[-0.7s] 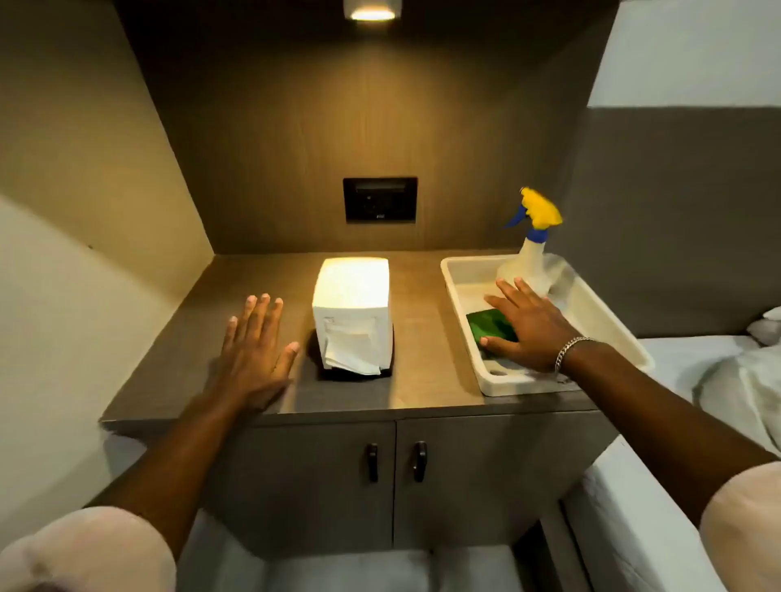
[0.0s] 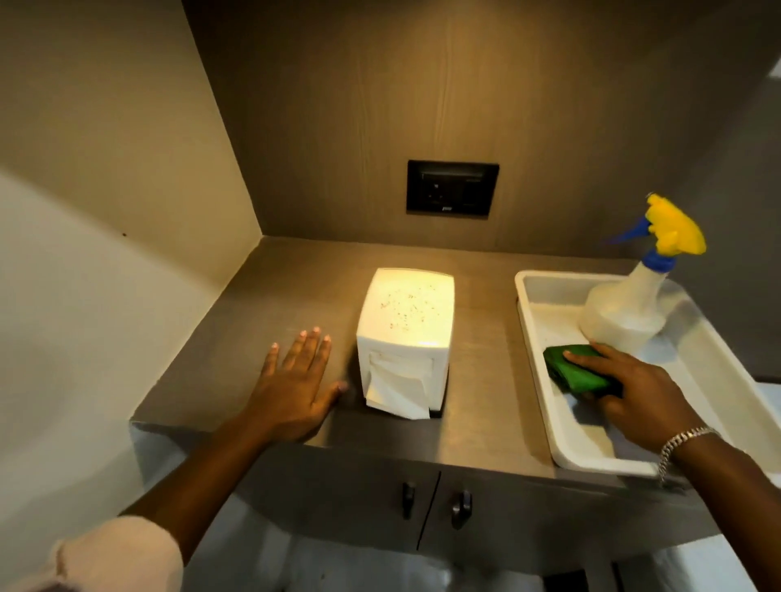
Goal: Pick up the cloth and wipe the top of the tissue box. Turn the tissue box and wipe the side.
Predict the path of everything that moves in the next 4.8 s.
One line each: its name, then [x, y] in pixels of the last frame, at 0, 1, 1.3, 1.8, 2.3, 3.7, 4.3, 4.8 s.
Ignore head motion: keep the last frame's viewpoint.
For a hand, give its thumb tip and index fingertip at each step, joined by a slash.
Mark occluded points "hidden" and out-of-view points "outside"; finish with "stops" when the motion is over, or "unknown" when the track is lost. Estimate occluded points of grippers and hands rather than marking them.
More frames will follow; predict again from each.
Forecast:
green cloth: [581, 370] [412, 311] [420, 296] [384, 301] [502, 363] [419, 377] [434, 360] [414, 506]
white tissue box: [406, 338] [408, 340] [410, 339] [401, 339] [422, 343] [389, 345] [383, 345] [384, 350]
left hand: [341, 380]/[326, 333] [374, 355]/[394, 264] [374, 355]/[394, 261] [373, 353]/[395, 265] [406, 357]/[433, 268] [417, 305]/[437, 270] [415, 304]/[434, 273] [381, 351]/[430, 292]
right hand: [591, 404]/[569, 350] [398, 351]/[383, 306] [412, 339]/[390, 280] [366, 344]/[357, 300] [496, 363]/[476, 315] [389, 381]/[431, 353] [420, 360]/[450, 335] [393, 502]/[412, 454]

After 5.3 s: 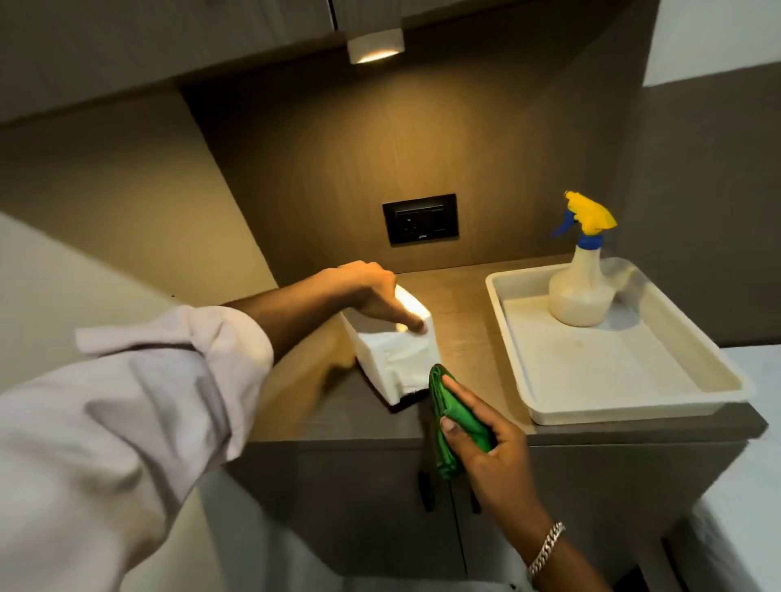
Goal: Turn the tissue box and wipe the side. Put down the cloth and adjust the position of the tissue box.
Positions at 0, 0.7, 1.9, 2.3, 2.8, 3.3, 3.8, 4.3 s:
green cloth: [454, 424] [451, 386] [414, 380] [338, 393] [565, 333] [556, 356] [573, 356] [573, 356]
white tissue box: [393, 347] [398, 343] [394, 343] [401, 340] [404, 345] [407, 334] [399, 334] [381, 340]
left hand: [430, 329]/[383, 312] [420, 302]/[384, 282] [405, 310]/[436, 281] [405, 307]/[435, 279] [402, 306]/[402, 277] [413, 315]/[392, 284] [436, 370]/[392, 347] [338, 330]/[368, 319]
right hand: [441, 425]/[444, 380] [435, 385]/[454, 350] [404, 376]/[428, 351] [332, 390]/[344, 354] [564, 341]/[542, 314] [529, 400]/[521, 344] [409, 254]/[397, 291] [416, 320]/[422, 298]

